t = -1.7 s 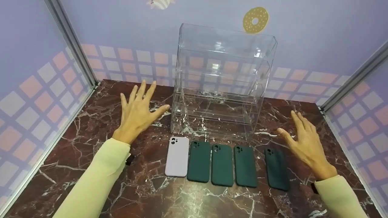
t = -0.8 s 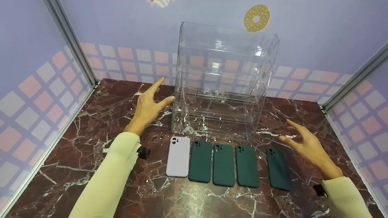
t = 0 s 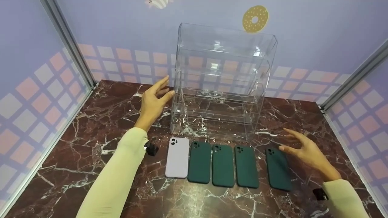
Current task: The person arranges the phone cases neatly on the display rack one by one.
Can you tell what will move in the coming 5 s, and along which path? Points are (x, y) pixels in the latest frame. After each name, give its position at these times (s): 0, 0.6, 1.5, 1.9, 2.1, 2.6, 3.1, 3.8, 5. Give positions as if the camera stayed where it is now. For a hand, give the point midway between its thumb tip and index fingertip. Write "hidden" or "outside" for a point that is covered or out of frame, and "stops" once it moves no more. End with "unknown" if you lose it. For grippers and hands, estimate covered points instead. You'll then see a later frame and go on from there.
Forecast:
dark green phone case: (278, 170) (278, 170) (278, 170) (278, 170) (278, 170) (278, 170) (280, 170) (281, 172) (264, 125)
left hand: (170, 82) (174, 83) (174, 90) stops
right hand: (279, 135) (279, 136) (274, 141) (272, 145) (271, 148) (274, 153) (276, 154) (278, 155) (274, 106)

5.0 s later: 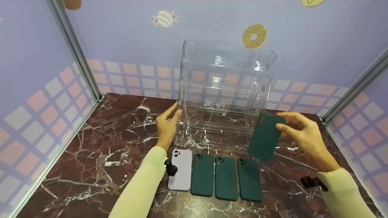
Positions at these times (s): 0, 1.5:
dark green phone case: (266, 137) (254, 55)
right hand: (275, 119) (265, 35)

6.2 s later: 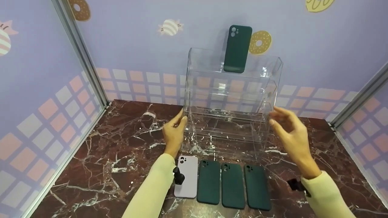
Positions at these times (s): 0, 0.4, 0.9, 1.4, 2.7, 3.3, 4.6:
dark green phone case: (258, 187) (258, 187) (258, 187) (258, 187) (259, 188) (264, 178) (254, 87)
right hand: (270, 113) (268, 130) (264, 150) (258, 163) (257, 171) (262, 156) (264, 70)

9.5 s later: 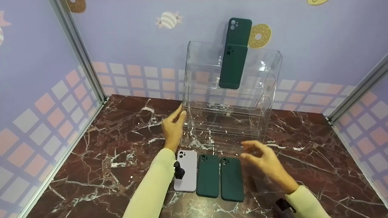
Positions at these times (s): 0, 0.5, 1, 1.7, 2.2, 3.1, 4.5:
dark green phone case: (232, 179) (232, 179) (232, 179) (233, 180) (239, 167) (246, 104) (234, 87)
right hand: (239, 147) (234, 159) (233, 162) (236, 163) (241, 147) (254, 90) (241, 71)

